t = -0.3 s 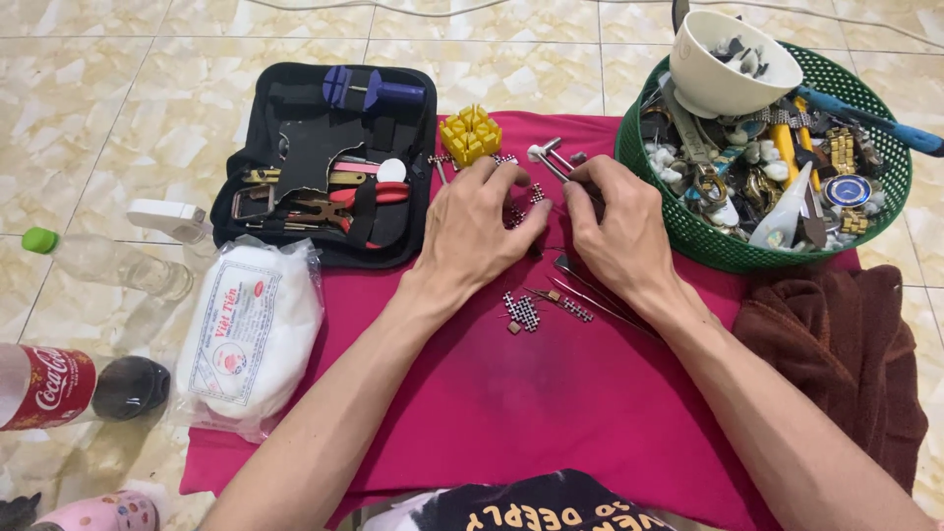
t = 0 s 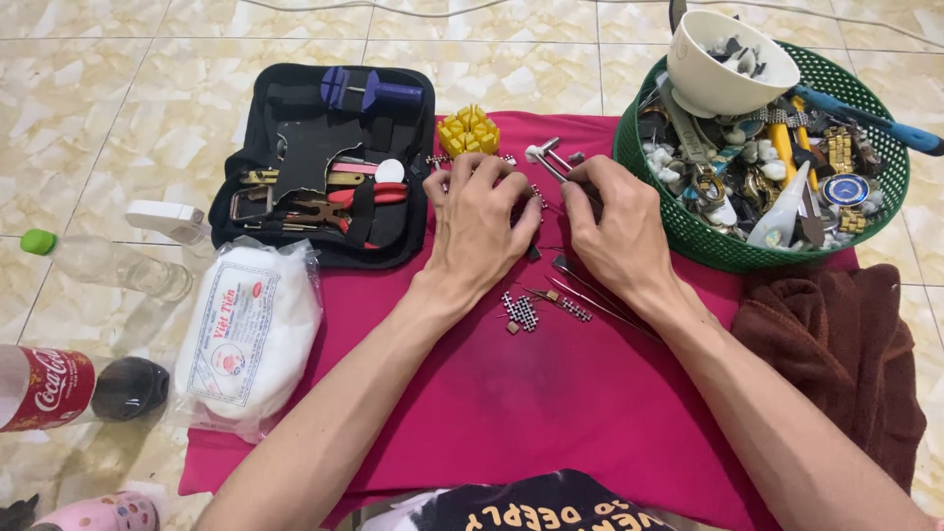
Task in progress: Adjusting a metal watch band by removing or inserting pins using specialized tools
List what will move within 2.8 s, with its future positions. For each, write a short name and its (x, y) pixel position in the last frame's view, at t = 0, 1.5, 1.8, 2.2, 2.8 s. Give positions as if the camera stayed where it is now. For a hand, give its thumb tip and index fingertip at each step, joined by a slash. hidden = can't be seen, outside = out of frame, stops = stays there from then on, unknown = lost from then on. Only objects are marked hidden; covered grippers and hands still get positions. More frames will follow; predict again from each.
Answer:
left hand: (537, 200)/(526, 198) (507, 178)/(511, 146) (509, 175)/(514, 165) (507, 173)/(507, 167) (507, 177)/(491, 159)

